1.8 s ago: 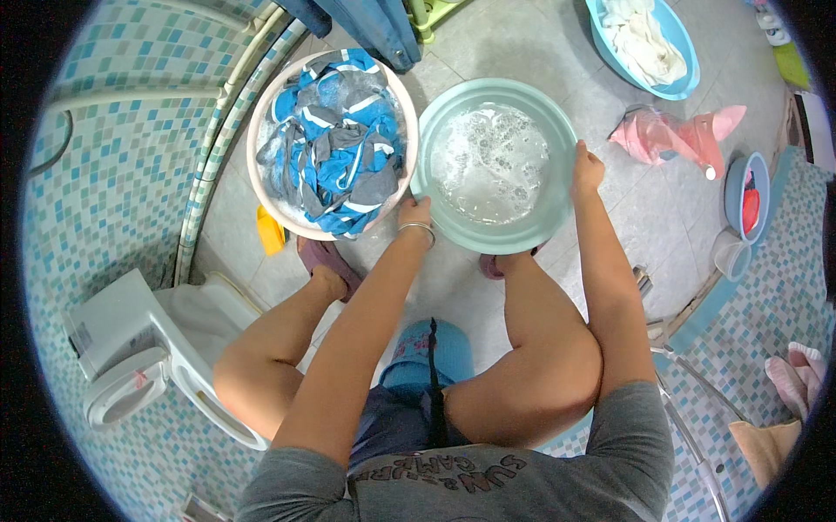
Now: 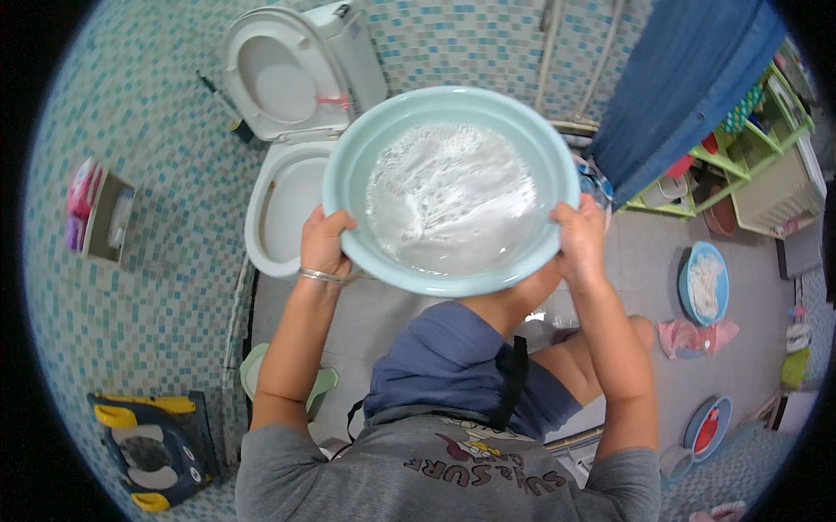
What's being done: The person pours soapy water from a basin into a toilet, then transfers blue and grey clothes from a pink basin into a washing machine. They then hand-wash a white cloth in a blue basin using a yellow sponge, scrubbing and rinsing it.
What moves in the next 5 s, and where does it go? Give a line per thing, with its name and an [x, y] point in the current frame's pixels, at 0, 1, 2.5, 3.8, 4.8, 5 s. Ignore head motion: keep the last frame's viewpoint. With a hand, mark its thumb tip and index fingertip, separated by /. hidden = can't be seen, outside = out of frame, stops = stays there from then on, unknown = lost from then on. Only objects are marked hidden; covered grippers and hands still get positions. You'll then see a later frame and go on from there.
mint green plastic basin: [451, 191] [246, 259] [235, 195] [664, 250] [628, 293] [636, 287]
pink plastic basin: [590, 189] [590, 189] [590, 189] [590, 189] [590, 189] [570, 199]
left hand: [354, 220]/[353, 202] [182, 270]/[183, 273] [200, 128]/[195, 144] [620, 230]/[613, 234] [574, 264]/[569, 265] [548, 228]/[538, 227]
right hand: [554, 210]/[557, 197] [307, 232]/[312, 233] [297, 239]/[297, 247] [682, 304]/[683, 304] [646, 315]/[655, 316] [627, 256]/[634, 259]

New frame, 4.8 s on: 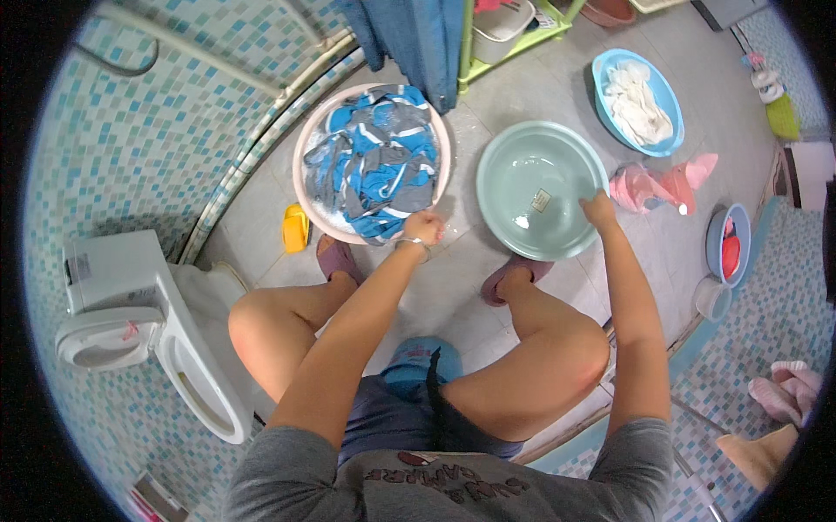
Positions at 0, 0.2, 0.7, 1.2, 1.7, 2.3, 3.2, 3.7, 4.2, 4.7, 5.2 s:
pink plastic basin: [372, 164] [378, 160] [380, 167] [408, 209] [407, 214] [418, 236] [411, 230] [410, 228] [415, 222] [412, 216] [409, 212]
blue and grey clothes: [375, 162] [375, 162] [382, 168] [414, 215] [413, 220] [420, 238] [404, 218] [400, 214] [408, 206] [404, 200] [399, 195]
left hand: [444, 218]/[441, 218] [380, 208]/[372, 214] [357, 213]/[323, 221] [374, 232]/[345, 194] [406, 234]/[377, 189] [415, 280]/[390, 217] unknown
right hand: [584, 203]/[597, 193] [507, 159]/[521, 150] [441, 193]/[446, 193] [447, 262]/[455, 265] [457, 271]/[446, 268] [482, 276]/[470, 286] [466, 241]/[466, 263] [458, 236]/[458, 252] [453, 229]/[460, 246] [446, 221]/[450, 237] [438, 219]/[445, 232]

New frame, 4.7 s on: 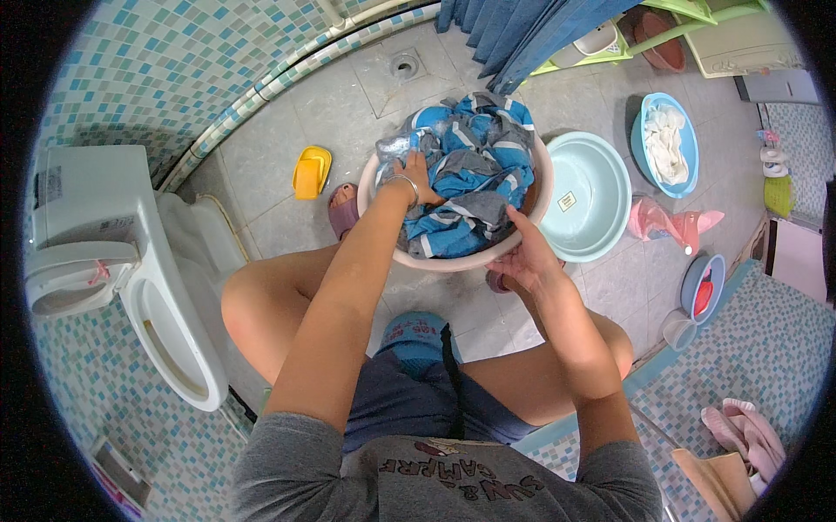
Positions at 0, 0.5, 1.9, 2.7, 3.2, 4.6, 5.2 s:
right hand: [513, 209]/[500, 223] [507, 204]/[496, 217] [497, 207]/[491, 221] [494, 205]/[488, 218] [493, 205]/[486, 220] stops

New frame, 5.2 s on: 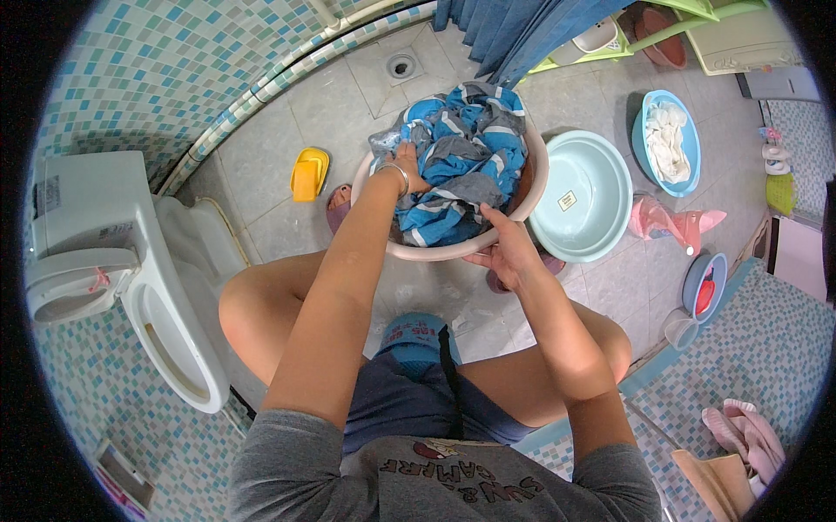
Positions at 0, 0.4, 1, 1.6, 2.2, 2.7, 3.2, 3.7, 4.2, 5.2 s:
pink plastic basin: [449, 180] [450, 181] [456, 194] [442, 203] [444, 195] [441, 197] [715, 288] hidden hidden hidden
blue and grey clothes: [453, 163] [454, 164] [460, 174] [453, 190] [447, 193] [444, 198] [716, 303] hidden [824, 309] hidden
left hand: [429, 191]/[409, 142] [429, 190]/[410, 142] [440, 208]/[416, 155] [430, 237]/[416, 176] [370, 152]/[355, 158] [352, 142]/[354, 159] outside/[578, 8] unknown
right hand: [485, 207]/[486, 219] [483, 208]/[489, 221] [518, 223]/[526, 231] [493, 257]/[486, 259] [531, 205]/[522, 209] [538, 218]/[526, 221] [731, 340]/[712, 354] unknown

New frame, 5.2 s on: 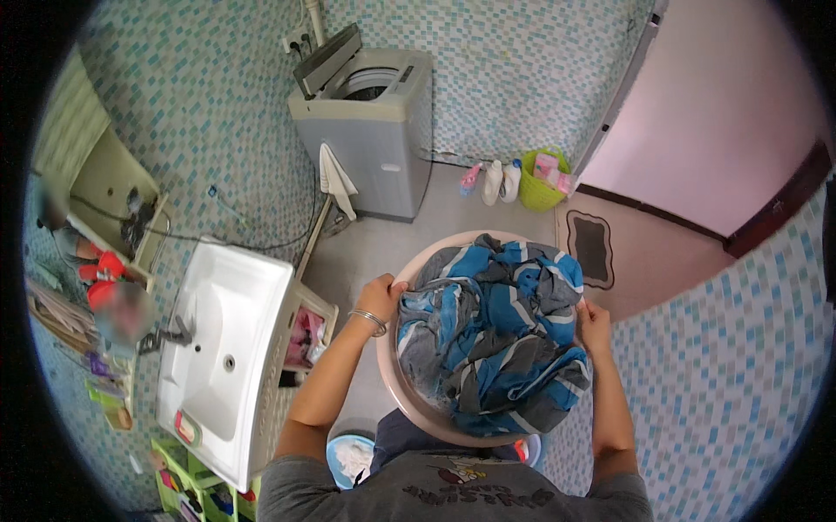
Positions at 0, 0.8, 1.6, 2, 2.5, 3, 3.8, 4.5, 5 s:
pink plastic basin: [481, 338] [444, 94] [408, 62] [388, 66] [377, 73] [373, 52] [378, 56] [379, 8] [389, 29]
blue and grey clothes: [492, 334] [447, 83] [402, 53] [370, 58] [358, 69] [354, 51] [357, 59] [357, 71] hidden
left hand: [405, 283]/[391, 291] [387, 84]/[381, 92] [359, 90]/[355, 98] [363, 94]/[364, 97] [353, 102]/[354, 98] [359, 80]/[361, 78] [379, 103]/[383, 105] [394, 47]/[398, 46] [376, 66]/[378, 70]
right hand: [580, 304]/[577, 303] [489, 65]/[488, 69] [419, 28]/[421, 29] [393, 38]/[389, 40] [376, 47]/[370, 50] [367, 29]/[362, 32] [360, 22]/[358, 25] outside outside

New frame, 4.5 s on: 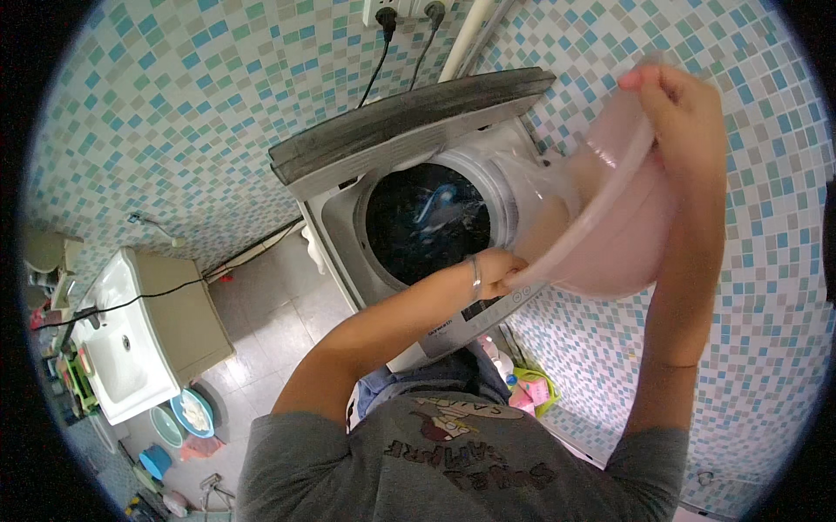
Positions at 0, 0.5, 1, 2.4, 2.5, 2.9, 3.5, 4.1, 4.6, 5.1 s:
pink plastic basin: [601, 202] [552, 253] [553, 290] outside outside [196, 520] [161, 507] [133, 474] [124, 429] [141, 398]
left hand: [526, 257]/[533, 263] [452, 274]/[454, 269] [453, 327]/[432, 314] outside outside outside outside [142, 489]/[143, 489] [126, 444]/[128, 445] [134, 409]/[135, 409]
right hand: [648, 80]/[635, 80] [653, 264]/[655, 248] [629, 312]/[634, 285] [223, 503]/[214, 493] [209, 504]/[202, 496] [183, 504]/[180, 499] [153, 494]/[152, 490] [132, 467]/[133, 466] [136, 456]/[138, 454] [147, 434]/[148, 434]

